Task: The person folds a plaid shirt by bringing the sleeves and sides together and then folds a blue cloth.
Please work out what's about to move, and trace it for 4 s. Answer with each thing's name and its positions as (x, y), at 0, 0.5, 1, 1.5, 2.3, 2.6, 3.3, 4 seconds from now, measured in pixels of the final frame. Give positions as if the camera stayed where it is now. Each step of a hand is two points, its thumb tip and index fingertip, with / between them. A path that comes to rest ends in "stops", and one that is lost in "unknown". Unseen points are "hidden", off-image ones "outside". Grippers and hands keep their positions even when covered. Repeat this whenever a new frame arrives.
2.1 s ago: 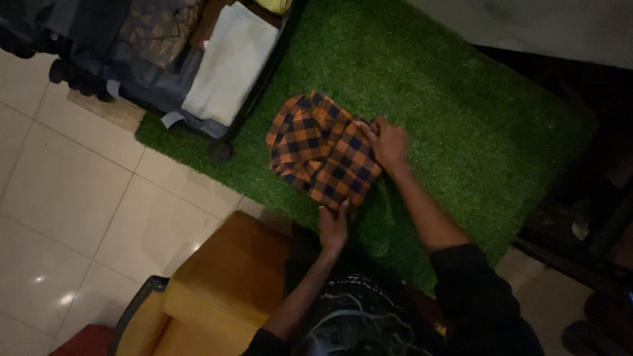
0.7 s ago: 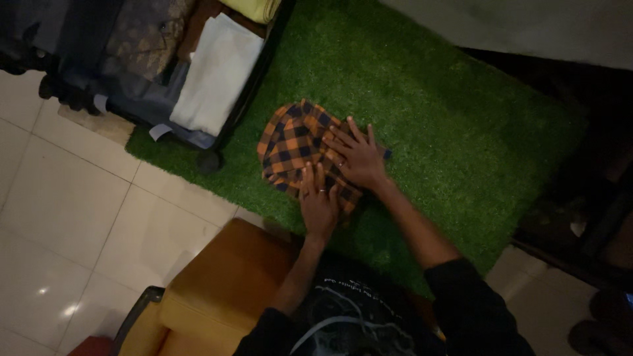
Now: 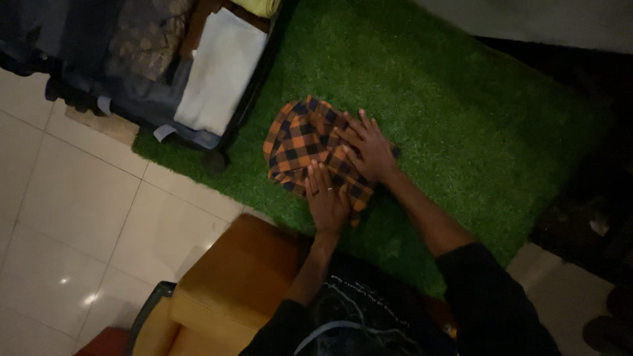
orange and navy plaid shirt: (322, 153) (317, 151) (316, 154) (319, 161) (329, 173) (328, 173) (339, 186) (345, 200)
left hand: (343, 183)/(320, 164) (359, 173)/(332, 158) (345, 184)/(312, 173) (348, 188)/(313, 177) (339, 172)/(330, 169) (339, 176)/(331, 167) (350, 192)/(344, 170) (302, 200)/(292, 177)
right hand: (345, 147)/(336, 129) (340, 147)/(341, 126) (344, 142)/(344, 121) (352, 138)/(359, 113) (372, 194)/(389, 187) (363, 193)/(386, 186) (366, 200)/(391, 190) (362, 198)/(398, 190)

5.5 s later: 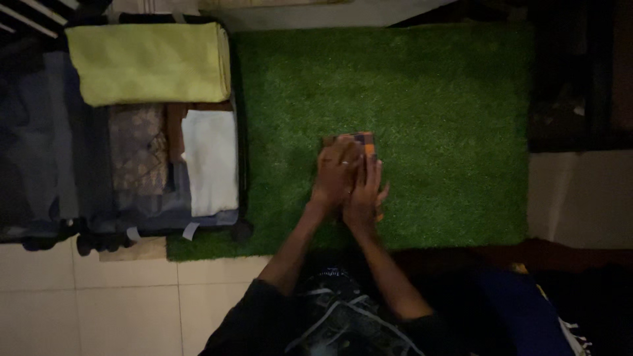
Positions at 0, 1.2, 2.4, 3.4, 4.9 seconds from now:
orange and navy plaid shirt: (353, 173) (345, 159) (330, 175) (330, 169) (332, 152)
left hand: (354, 167)/(355, 149) (360, 161)/(369, 135) (347, 158)/(331, 146) (283, 204)/(293, 186) (312, 168)/(311, 160)
right hand: (342, 184)/(364, 161) (343, 168)/(361, 151) (314, 206)/(352, 179) (348, 210)/(344, 188) (349, 155)/(358, 137)

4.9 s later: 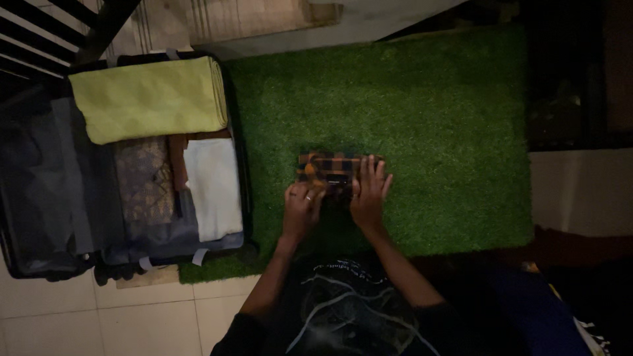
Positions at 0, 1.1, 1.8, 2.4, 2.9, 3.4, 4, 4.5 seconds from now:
left hand: (320, 197)/(319, 189) (298, 163)/(293, 158) (317, 201)/(319, 191) (335, 166)/(327, 143) (332, 169)/(325, 144) (332, 175)/(324, 147) (315, 160)/(309, 140) (305, 184)/(287, 175)
right hand: (356, 179)/(364, 159) (367, 168)/(370, 164) (347, 185)/(349, 174) (337, 170)/(338, 149) (336, 171)/(339, 148) (335, 175)/(337, 149) (347, 158)/(350, 139) (365, 185)/(383, 173)

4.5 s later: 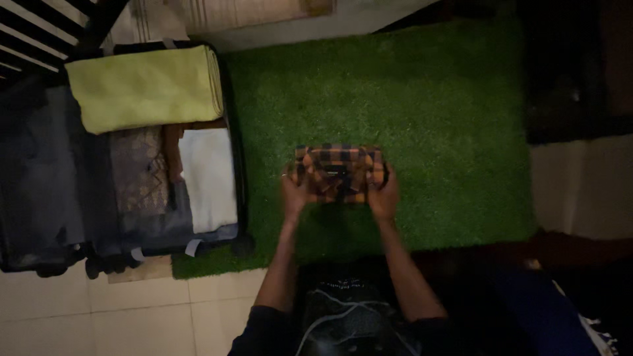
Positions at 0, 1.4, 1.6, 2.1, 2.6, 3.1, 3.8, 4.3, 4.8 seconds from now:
orange and navy plaid shirt: (339, 174) (333, 230) (329, 231) (261, 203) (189, 206) (170, 170) (145, 132) (143, 127) (149, 124)
left hand: (311, 171)/(294, 162) (300, 226)/(298, 221) (289, 224)/(286, 218) (203, 247)/(214, 219) (147, 213)/(166, 196) (141, 174)/(147, 167) (117, 128)/(101, 121) (116, 127)/(94, 119) (142, 110)/(128, 92)
right hand: (369, 173)/(387, 162) (361, 215)/(366, 212) (359, 222)/(370, 202) (305, 196)/(297, 180) (189, 185)/(193, 176) (170, 160)/(186, 143) (148, 121)/(173, 101) (144, 122)/(156, 95) (154, 119)/(138, 91)

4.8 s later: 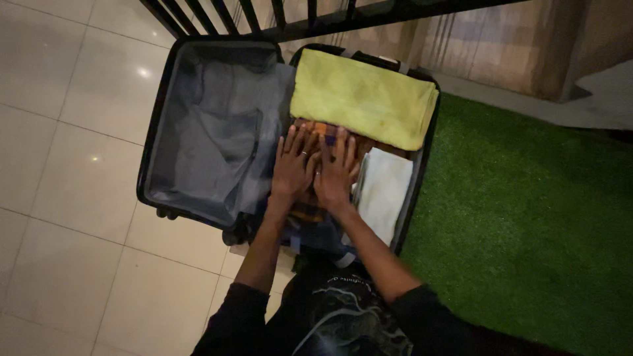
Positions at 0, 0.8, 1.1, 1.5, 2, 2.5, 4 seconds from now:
orange and navy plaid shirt: (314, 171) (318, 180) (316, 182) (313, 183) (316, 171) (314, 172) (289, 177)
left hand: (316, 156)/(313, 132) (317, 162)/(316, 140) (315, 161)/(314, 141) (312, 162)/(309, 139) (324, 194)/(310, 159) (323, 193)/(309, 159) (310, 158)/(304, 133)
right hand: (319, 165)/(324, 137) (319, 160)/(323, 139) (318, 161)/(321, 139) (316, 167)/(319, 141) (302, 205)/(316, 167) (305, 198)/(315, 166) (334, 191)/(345, 166)

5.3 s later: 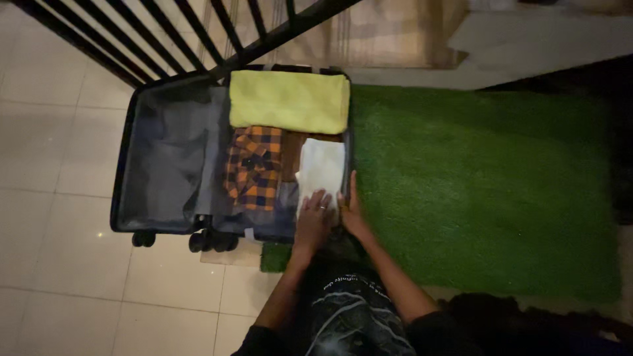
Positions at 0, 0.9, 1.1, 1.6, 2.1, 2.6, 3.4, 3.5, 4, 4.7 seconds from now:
left hand: (332, 214)/(329, 197) (410, 251)/(411, 228) (434, 273)/(435, 247) (455, 283)/(464, 259) (449, 278)/(454, 253) (450, 268)/(453, 243) (462, 273)/(470, 248) (468, 281)/(474, 256) (531, 337)/(534, 311) outside
right hand: (340, 193)/(352, 176) (411, 264)/(417, 234) (439, 270)/(450, 244) (481, 296)/(503, 275) (474, 293)/(497, 271) (471, 290)/(493, 274) (491, 318)/(506, 302) (500, 323)/(512, 308) outside outside

